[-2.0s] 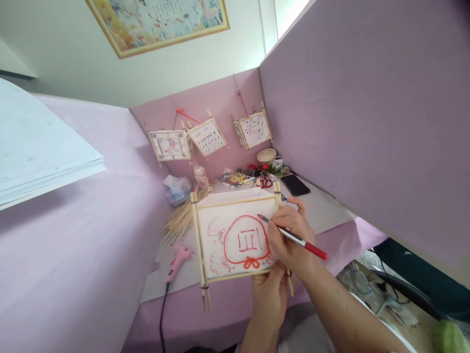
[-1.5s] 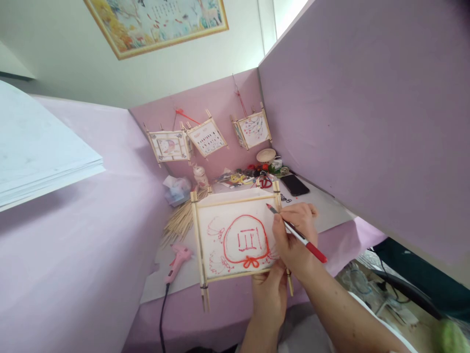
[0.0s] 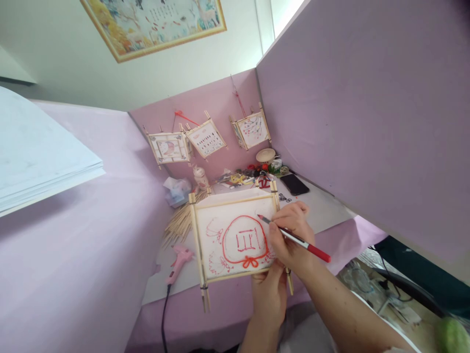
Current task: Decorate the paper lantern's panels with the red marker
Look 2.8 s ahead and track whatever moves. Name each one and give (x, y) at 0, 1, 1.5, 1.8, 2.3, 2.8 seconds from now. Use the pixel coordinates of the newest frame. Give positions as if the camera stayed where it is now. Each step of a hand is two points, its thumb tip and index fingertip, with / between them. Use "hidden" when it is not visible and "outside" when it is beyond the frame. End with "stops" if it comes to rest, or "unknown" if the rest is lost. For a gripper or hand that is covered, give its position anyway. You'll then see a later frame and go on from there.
red marker: (295, 238) (292, 248) (298, 243) (293, 246) (297, 243) (300, 236)

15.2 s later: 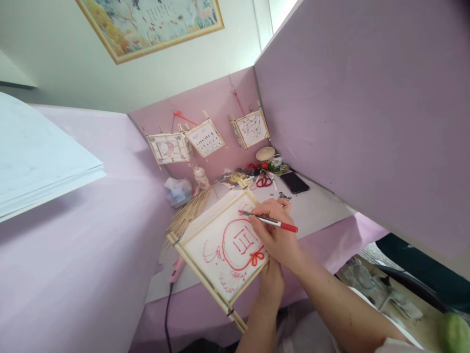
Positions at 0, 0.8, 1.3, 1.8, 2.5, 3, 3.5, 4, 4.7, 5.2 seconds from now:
paper lantern with bamboo frame and red drawing: hidden (223, 248) (224, 244) (227, 231) (230, 238) (230, 237) (229, 208) (225, 199) (222, 210) (221, 210)
red marker: (269, 222) (294, 215) (289, 215) (290, 220) (285, 215) (257, 203) (276, 182) (268, 183) (264, 200) (259, 201)
right hand: (253, 217)/(254, 219) (277, 209)/(274, 204) (272, 210)/(267, 204) (273, 212)/(269, 207) (261, 213)/(257, 212) (240, 208)/(243, 211) (258, 181)/(259, 185) (254, 183)/(255, 186) (248, 199)/(250, 204) (245, 201)/(246, 204)

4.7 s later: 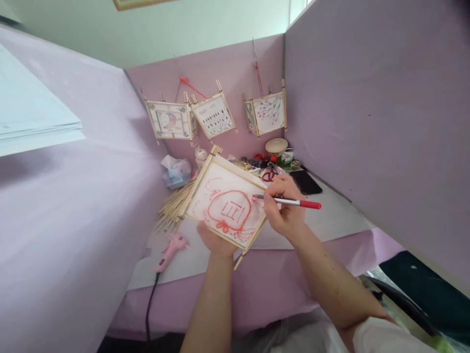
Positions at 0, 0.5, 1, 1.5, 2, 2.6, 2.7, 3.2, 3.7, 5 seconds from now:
red marker: (287, 201) (280, 201) (277, 200) (277, 199) (276, 200) (275, 198) (275, 198) (283, 207) (281, 206) (280, 204)

